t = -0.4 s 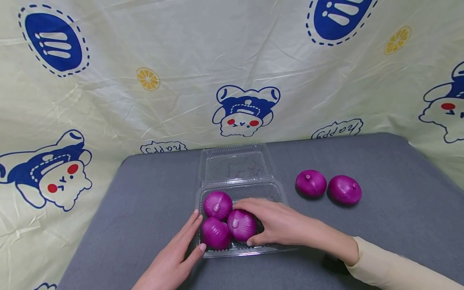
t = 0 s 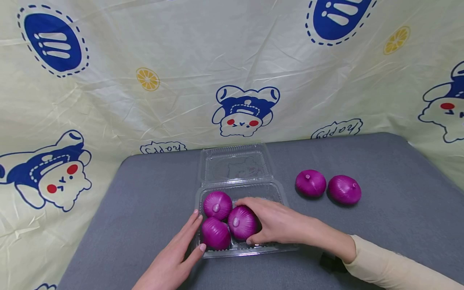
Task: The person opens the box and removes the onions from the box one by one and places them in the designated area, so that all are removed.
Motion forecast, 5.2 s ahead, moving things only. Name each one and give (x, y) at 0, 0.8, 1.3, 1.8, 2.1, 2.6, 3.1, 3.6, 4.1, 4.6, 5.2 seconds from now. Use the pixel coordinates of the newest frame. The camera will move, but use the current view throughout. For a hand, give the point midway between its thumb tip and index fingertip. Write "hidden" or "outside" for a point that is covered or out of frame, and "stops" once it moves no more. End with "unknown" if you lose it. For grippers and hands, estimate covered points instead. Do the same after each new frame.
purple onion: (243, 222) (254, 213) (265, 214) (275, 218) (290, 216) (310, 213) (331, 207) (350, 199) (372, 185) (384, 180) (389, 181)
right hand: (248, 221) (255, 216) (262, 216) (278, 219) (291, 216) (309, 215) (329, 210) (349, 198) (372, 183) (383, 178) (387, 180)

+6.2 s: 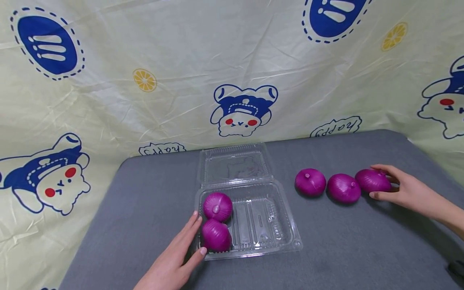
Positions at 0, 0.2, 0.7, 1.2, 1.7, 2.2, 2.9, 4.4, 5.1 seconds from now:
right hand: (373, 179) (374, 180) (376, 175) (359, 172) (328, 188) (298, 203) (259, 226) (226, 233) (225, 235)

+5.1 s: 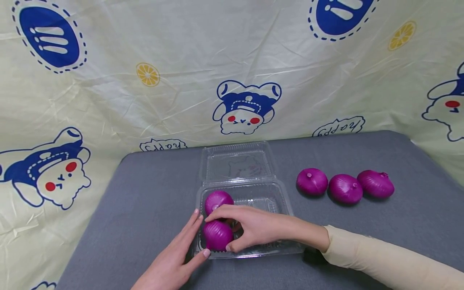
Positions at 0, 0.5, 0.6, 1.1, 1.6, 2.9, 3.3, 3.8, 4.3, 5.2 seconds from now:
purple onion: (218, 234) (221, 234) (221, 233) (227, 229) (243, 228) (298, 218) (315, 212) (323, 214) (325, 214) (319, 214)
right hand: (225, 233) (228, 232) (229, 232) (234, 226) (248, 224) (303, 217) (319, 211) (328, 214) stops

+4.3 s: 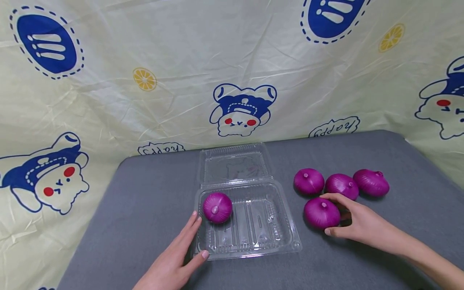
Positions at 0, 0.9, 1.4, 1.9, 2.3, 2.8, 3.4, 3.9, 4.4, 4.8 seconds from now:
purple onion: (218, 208) (218, 208) (218, 208) (218, 208) (218, 208) (218, 208) (218, 208) (218, 208) (217, 210) (217, 220)
right hand: (327, 213) (326, 212) (328, 209) (326, 200) (296, 210) (264, 218) (244, 211) (229, 208) (224, 212) (223, 220)

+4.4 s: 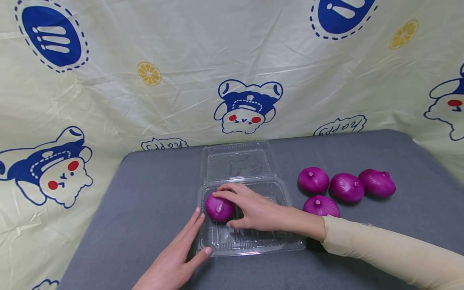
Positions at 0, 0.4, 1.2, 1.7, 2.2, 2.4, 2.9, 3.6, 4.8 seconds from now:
purple onion: (220, 207) (220, 217) (224, 214) (236, 213) (251, 212) (255, 213) (269, 217) (308, 213) (359, 219)
right hand: (227, 209) (225, 217) (230, 215) (243, 213) (254, 211) (259, 214) (274, 218) (311, 212) (362, 218)

